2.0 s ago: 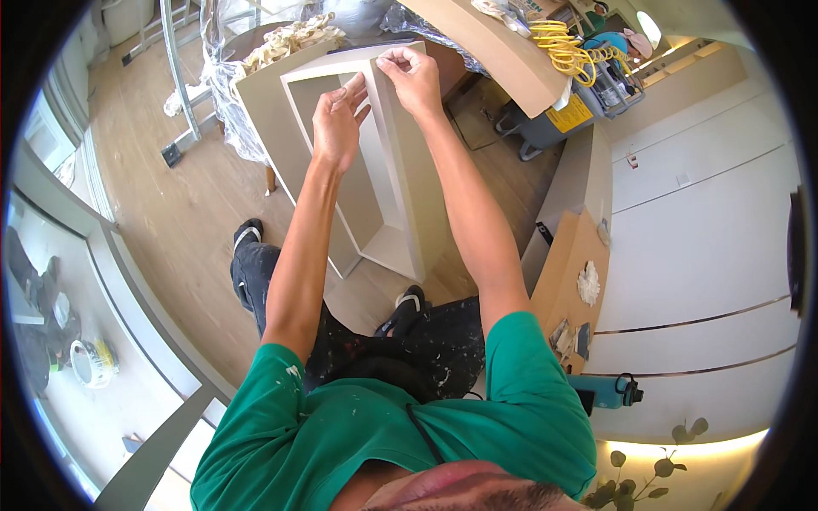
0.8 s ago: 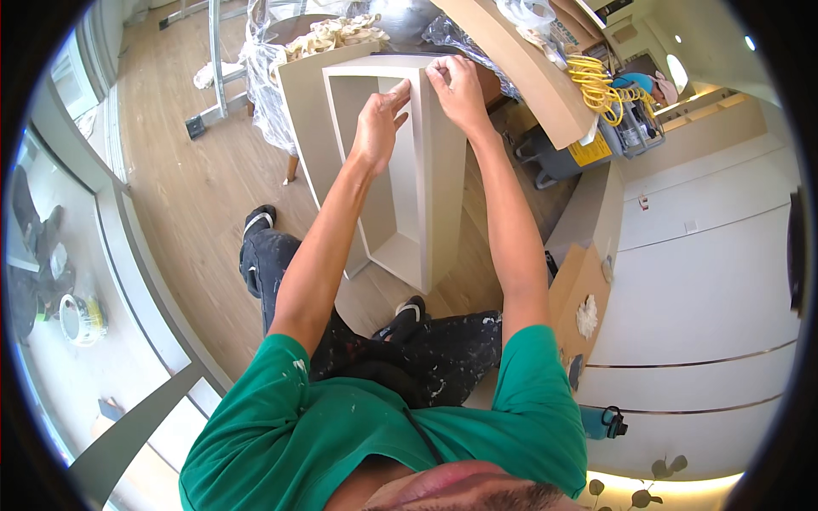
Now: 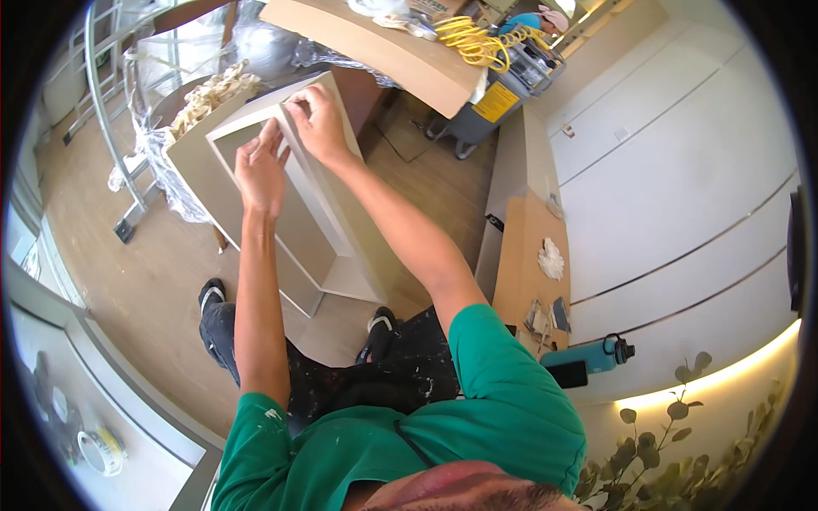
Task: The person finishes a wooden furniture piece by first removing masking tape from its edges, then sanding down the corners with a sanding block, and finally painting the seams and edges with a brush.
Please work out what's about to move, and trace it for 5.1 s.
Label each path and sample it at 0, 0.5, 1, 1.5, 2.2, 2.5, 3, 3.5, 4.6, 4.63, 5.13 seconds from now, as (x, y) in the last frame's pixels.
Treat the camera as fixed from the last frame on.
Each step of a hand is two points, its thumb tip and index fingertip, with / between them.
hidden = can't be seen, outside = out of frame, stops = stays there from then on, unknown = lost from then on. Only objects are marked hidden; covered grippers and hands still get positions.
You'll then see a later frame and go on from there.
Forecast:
beige wooden drawer: (291, 198) (294, 196) (295, 202) (309, 212) (308, 215) (305, 218) (307, 217) (308, 219) (308, 230) (311, 233) (305, 222)
strip of masking tape: (330, 204) (320, 151) (409, 238) (455, 296) (480, 293) (493, 278) (500, 273) (559, 263) (399, 375) (398, 375) (467, 367)
left hand: (248, 140)/(274, 118) (246, 141)/(276, 119) (247, 138)/(277, 116) (237, 138)/(270, 116) (225, 139)/(263, 118) (236, 135)/(271, 114) (235, 135)/(272, 119) (241, 138)/(274, 121) (260, 132)/(271, 122) stops
right hand: (288, 106)/(293, 105) (345, 155)/(340, 151) (468, 255)/(462, 252) (544, 316)/(540, 315) (596, 287)/(594, 283) (603, 259)/(601, 254) (607, 234)/(610, 230) (668, 251)/(662, 248) (428, 395)/(446, 361) (423, 404)/(440, 370) (492, 348)/(491, 341)

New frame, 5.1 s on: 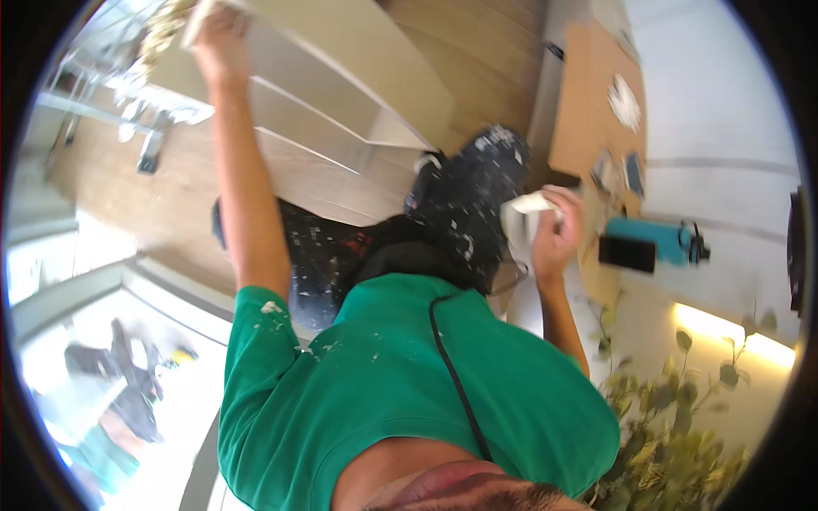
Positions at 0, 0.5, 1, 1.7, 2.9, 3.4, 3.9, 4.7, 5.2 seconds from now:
beige wooden drawer: (307, 74) (294, 64) (294, 64) (294, 64) (294, 64) (294, 64) (294, 64) (283, 63) (315, 57)
strip of masking tape: (521, 220) (284, 7) (191, 42) outside (157, 5) hidden hidden hidden hidden
left hand: (205, 14)/outside (209, 19)/(221, 11) (179, 45)/(195, 25) unknown
right hand: (546, 205)/(546, 195) outside (212, 76)/(190, 50) (424, 57)/(419, 52) (426, 60)/(420, 56) (427, 58)/(421, 50) (471, 57)/(474, 47) (491, 86)/(490, 96) (470, 95)/(469, 110)

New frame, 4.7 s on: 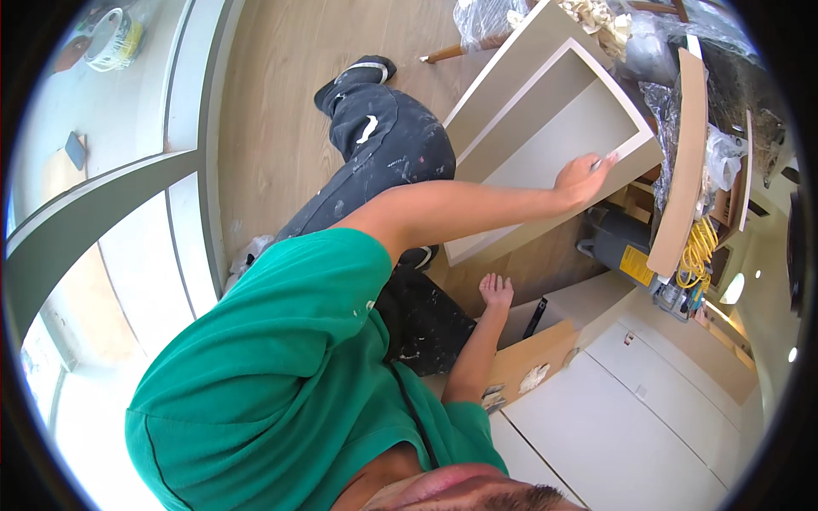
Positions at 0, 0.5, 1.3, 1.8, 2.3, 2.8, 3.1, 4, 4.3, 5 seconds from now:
beige wooden drawer: (543, 147) (544, 172) (516, 148) (546, 200) (517, 215) (509, 219) (525, 224) (538, 289) (533, 282) (519, 254)
left hand: (614, 153)/(598, 176) (613, 118)/(617, 134) (595, 130)/(596, 147) (611, 43)/(624, 67) (551, 50)/(566, 76) (539, 138)/(554, 163) (555, 125)/(568, 145) (571, 214)/(578, 228) (582, 200)/(588, 216) (588, 168)/(594, 188)
right hand: (510, 277)/(498, 274) (493, 258)/(477, 257) (503, 275)/(489, 252) (552, 318)/(557, 286) (555, 325)/(554, 295) (585, 325)/(582, 307) (606, 319)/(602, 306) (636, 276)/(637, 265) (640, 255)/(641, 241) (507, 423)/(528, 408)

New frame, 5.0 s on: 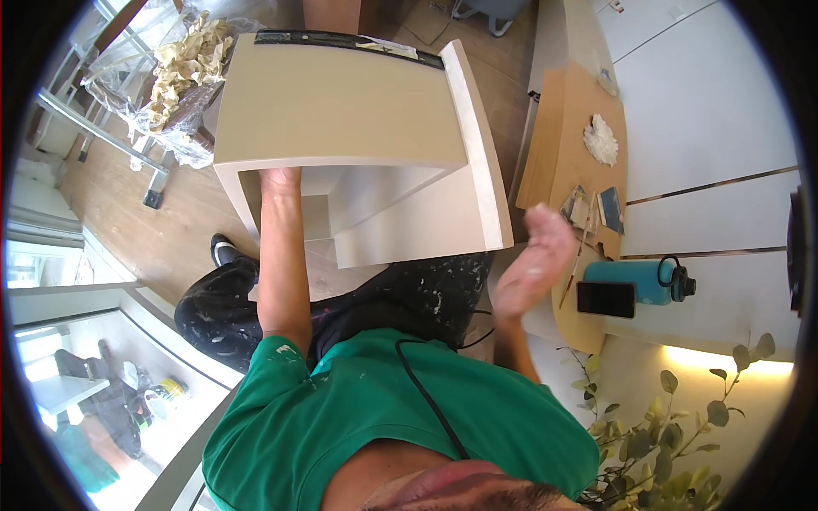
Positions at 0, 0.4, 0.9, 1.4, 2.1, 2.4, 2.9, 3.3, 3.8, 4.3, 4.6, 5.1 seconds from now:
beige wooden drawer: (364, 160) (349, 163) (297, 176) (227, 213) (275, 155) (301, 146) (340, 131) (383, 132) (376, 134) (386, 115) (382, 117) (375, 114)
gray sanding block: (574, 204) (574, 204) (574, 204) (574, 204) (574, 204) (574, 204) (574, 204) (574, 204) (574, 204) (576, 202) (577, 201) (588, 195)
left hand: (249, 105)/(279, 86) (258, 134)/(296, 123) (92, 219)/(101, 172) (128, 302)/(130, 259) (210, 271)/(190, 252) (227, 211)/(207, 196) (205, 115)/(198, 96) (273, 68)/(278, 60) (235, 71)/(249, 61) (271, 39)/(282, 35) (282, 41)/(294, 31) (321, 34)/(324, 36)
right hand: (527, 271)/(554, 214) (438, 242)/(461, 223) (421, 157)/(438, 136) (273, 80)/(270, 57) (333, 28)/(344, 1) (360, 18)/(374, 1) (420, 32)/(439, 30) (471, 88)/(488, 76) (459, 248)/(460, 236) (561, 214)/(566, 203) (568, 218)/(578, 214) (584, 205)/(588, 202)

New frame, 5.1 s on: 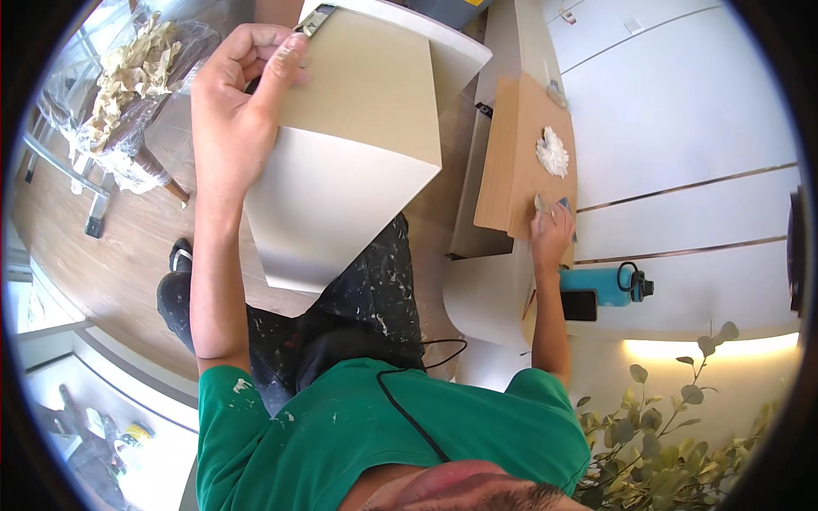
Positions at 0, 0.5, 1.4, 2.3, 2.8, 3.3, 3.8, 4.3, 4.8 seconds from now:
beige wooden drawer: (351, 141) (349, 143) (335, 149) (359, 145) (352, 157) (343, 156) (351, 143) stops
gray sanding block: (542, 207) (567, 105) (330, 47) (404, 7) (417, 15) (377, 5) (359, 64) (328, 246) (356, 285)
left hand: (299, 43)/(299, 45) (309, 66)/(301, 43) (304, 83)/(311, 72) (316, 84)/(313, 86) (324, 82)/(317, 86) (306, 81)/(305, 83) (288, 84)/(286, 90) outside (508, 108)/(495, 62)
right hand: (539, 217)/(543, 214) (623, 119)/(606, 110) (352, 41)/(290, 24) (433, 29)/(391, 13) (462, 33)/(406, 19) (423, 17)/(367, 8) (535, 142)/(531, 98) (335, 257)/(341, 243) (339, 289)/(366, 281)

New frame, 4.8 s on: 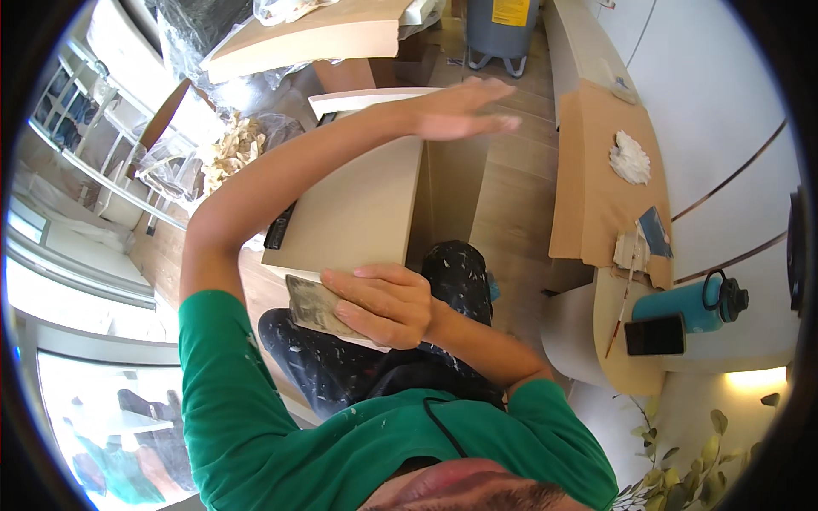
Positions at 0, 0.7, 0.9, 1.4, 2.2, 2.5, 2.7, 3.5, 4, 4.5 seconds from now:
beige wooden drawer: (377, 204) (377, 204) (376, 193) (386, 188) (383, 206) (382, 210) (385, 213) (389, 221) (392, 225) (392, 236)
gray sanding block: (325, 307) (331, 295) (331, 308) (337, 294) (507, 145) (489, 87) (443, 99) (495, 96) (470, 102) (459, 112)
left hand: (513, 128)/(503, 84) (311, 99)/(313, 91) (339, 104)/(344, 103) (449, 95)/(435, 95) (419, 101)/(400, 91) (417, 99)/(405, 88) (421, 106)/(405, 92) (423, 111)/(407, 93) (424, 120)/(407, 102) (415, 128)/(406, 107)
right hand: (338, 313)/(338, 305) (352, 303)/(348, 291) (347, 311)/(347, 302) (353, 297)/(361, 291) (510, 178)/(504, 134) (499, 112)/(495, 74) (464, 121)/(450, 87) (504, 122)/(494, 83) (491, 133)/(478, 92) (477, 151)/(462, 110)

